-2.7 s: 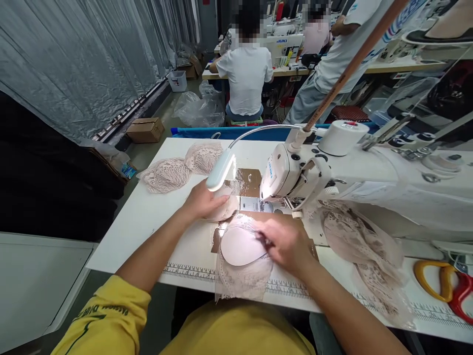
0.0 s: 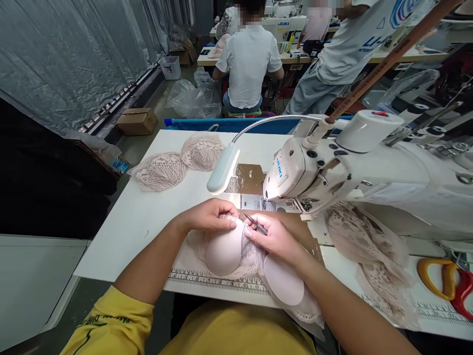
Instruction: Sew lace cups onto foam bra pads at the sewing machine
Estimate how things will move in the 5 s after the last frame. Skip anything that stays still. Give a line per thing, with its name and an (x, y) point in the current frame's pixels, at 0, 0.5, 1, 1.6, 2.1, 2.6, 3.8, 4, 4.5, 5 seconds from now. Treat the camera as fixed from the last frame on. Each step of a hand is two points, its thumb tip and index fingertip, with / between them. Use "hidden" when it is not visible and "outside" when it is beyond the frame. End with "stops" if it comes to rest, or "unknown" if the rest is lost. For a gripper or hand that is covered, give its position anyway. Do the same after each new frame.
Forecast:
pink lace bra with two joined padded cups: (255, 262) (256, 259) (259, 260) (262, 261) (263, 262) (262, 262) (178, 161) (180, 162) stops
small dark metal scissors: (257, 226) (261, 215) (260, 225) (266, 226) (266, 218) (266, 226) (243, 224) (239, 224) (406, 253) hidden
bunch of pink lace pieces and pads: (368, 253) (368, 253) (368, 253) (368, 253) (368, 253) (368, 253) (368, 253) (368, 253) (397, 254) (407, 252)
left hand: (237, 226)/(237, 224) (250, 229)/(246, 229) (253, 227)/(248, 231) (248, 230)/(241, 228) (253, 229)/(251, 232) (252, 230)/(250, 234) (167, 173)/(170, 170) (180, 180)/(178, 162) (219, 216)/(219, 198) (379, 269)/(358, 255)
right hand: (246, 227)/(246, 227) (260, 218)/(250, 212) (253, 226)/(249, 224) (253, 226)/(254, 229) (262, 221)/(255, 217) (259, 225)/(255, 227) (209, 174)/(201, 169) (245, 225)/(238, 229) (387, 244)/(387, 242) (339, 300)/(334, 301)

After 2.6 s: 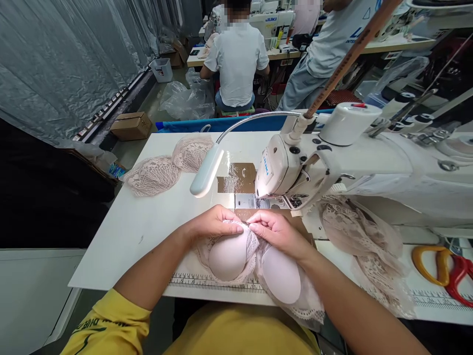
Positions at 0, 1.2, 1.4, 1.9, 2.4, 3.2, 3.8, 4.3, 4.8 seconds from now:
pink lace bra with two joined padded cups: (255, 261) (169, 165) (171, 165) stops
small dark metal scissors: (259, 225) (234, 225) (230, 225) (404, 246) hidden hidden hidden (304, 263) hidden
pink lace cup with foam pad: hidden hidden hidden hidden (364, 253) (360, 328) (215, 326) (206, 245) (214, 265)
bunch of pink lace pieces and pads: (362, 247) (362, 247) (362, 247) (387, 244) (401, 246) (403, 282) (381, 245) (366, 252) (366, 252)
left hand: (244, 229)/(244, 234) (159, 178)/(161, 174) (172, 183)/(169, 165) (211, 218)/(211, 200) (368, 261)/(350, 248) (379, 257)/(363, 268) (200, 312)/(208, 314) (199, 249)/(209, 245) (217, 277)/(227, 261)
right hand: (251, 224)/(248, 226) (199, 175)/(192, 171) (238, 225)/(231, 229) (378, 235)/(379, 233) (332, 294)/(328, 295) (405, 270)/(382, 246) (308, 236)/(291, 227) (290, 253)/(272, 232) (222, 262)/(217, 263)

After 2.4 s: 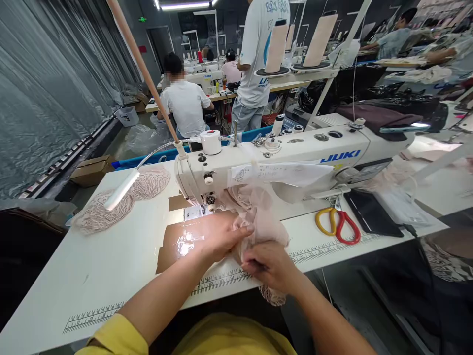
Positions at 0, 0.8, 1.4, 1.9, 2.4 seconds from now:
pink lace cup with foam pad: (262, 225) (260, 281) (148, 330) (147, 258) (150, 272)
bunch of pink lace pieces and pads: (255, 209) (278, 236) (267, 215) (251, 222) (251, 222)
left hand: (256, 228)/(260, 225) (259, 223)/(262, 236) (115, 304)/(126, 307) (129, 258)/(145, 255) (143, 277)/(162, 265)
right hand: (246, 264)/(246, 267) (287, 229)/(277, 217) (238, 227)/(227, 224) (214, 242)/(206, 230) (147, 262)/(151, 269)

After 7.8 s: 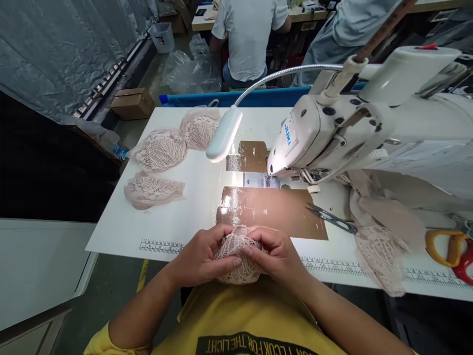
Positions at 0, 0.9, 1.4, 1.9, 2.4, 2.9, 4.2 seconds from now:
pink lace cup with foam pad: (239, 258) (241, 256) (247, 260) (258, 262) (239, 206) (247, 191) (249, 185)
left hand: (240, 262)/(244, 239) (237, 236)/(235, 244) (248, 246)/(241, 247) (261, 251)/(254, 247) (224, 191)/(216, 201) (277, 207)/(266, 212) (266, 188)/(267, 188)
right hand: (245, 247)/(245, 252) (251, 238)/(248, 227) (255, 234)/(250, 238) (263, 238)/(266, 249) (301, 215)/(292, 215) (283, 201)/(271, 201) (289, 201)/(269, 191)

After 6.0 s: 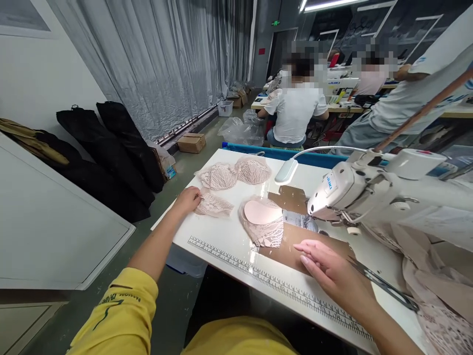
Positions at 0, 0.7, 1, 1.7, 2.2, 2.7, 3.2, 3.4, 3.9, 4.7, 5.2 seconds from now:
pink lace cup with foam pad: (211, 205) (229, 253) (248, 268) (294, 287) (293, 272) (297, 273) (289, 262) (294, 265) (294, 282) (290, 281) (294, 281)
pink lace cup with foam pad: (262, 221) (262, 221) (262, 221) (264, 213) (220, 206) stops
left hand: (199, 199)/(202, 199) (212, 239)/(208, 241) (236, 254)/(241, 249) (270, 232)/(282, 223) (262, 246)/(263, 230) (270, 239)/(281, 251) (260, 228)/(280, 241) (266, 242)/(262, 243) (282, 262)/(288, 247) (298, 257)/(296, 265) (300, 254)/(295, 265)
right hand: (305, 258)/(294, 248) (246, 266)/(242, 243) (267, 256)/(256, 243) (304, 266)/(306, 280) (311, 271)/(304, 275) (328, 268)/(314, 270) (316, 266)/(313, 269) (317, 268)/(317, 268) (302, 279)/(296, 271) (301, 258)/(305, 269) (304, 256)/(301, 263)

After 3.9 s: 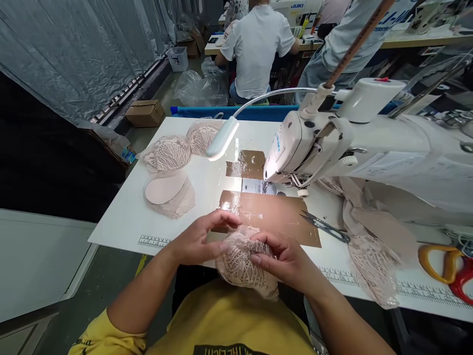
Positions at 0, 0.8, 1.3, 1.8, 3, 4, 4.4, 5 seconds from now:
pink lace cup with foam pad: (246, 261) (243, 259) (246, 259) (248, 258) (213, 197) (239, 193) (244, 188) (242, 183)
left hand: (231, 248)/(239, 227) (247, 237)/(248, 243) (249, 234)/(247, 243) (250, 230)/(251, 242) (196, 172)/(193, 181) (263, 203)/(266, 201) (263, 197)/(267, 196) (251, 193)/(259, 184)
right hand: (252, 257)/(248, 250) (252, 235)/(257, 244) (254, 233)/(254, 238) (257, 234)/(259, 242) (296, 217)/(289, 214) (278, 205)/(266, 198) stops

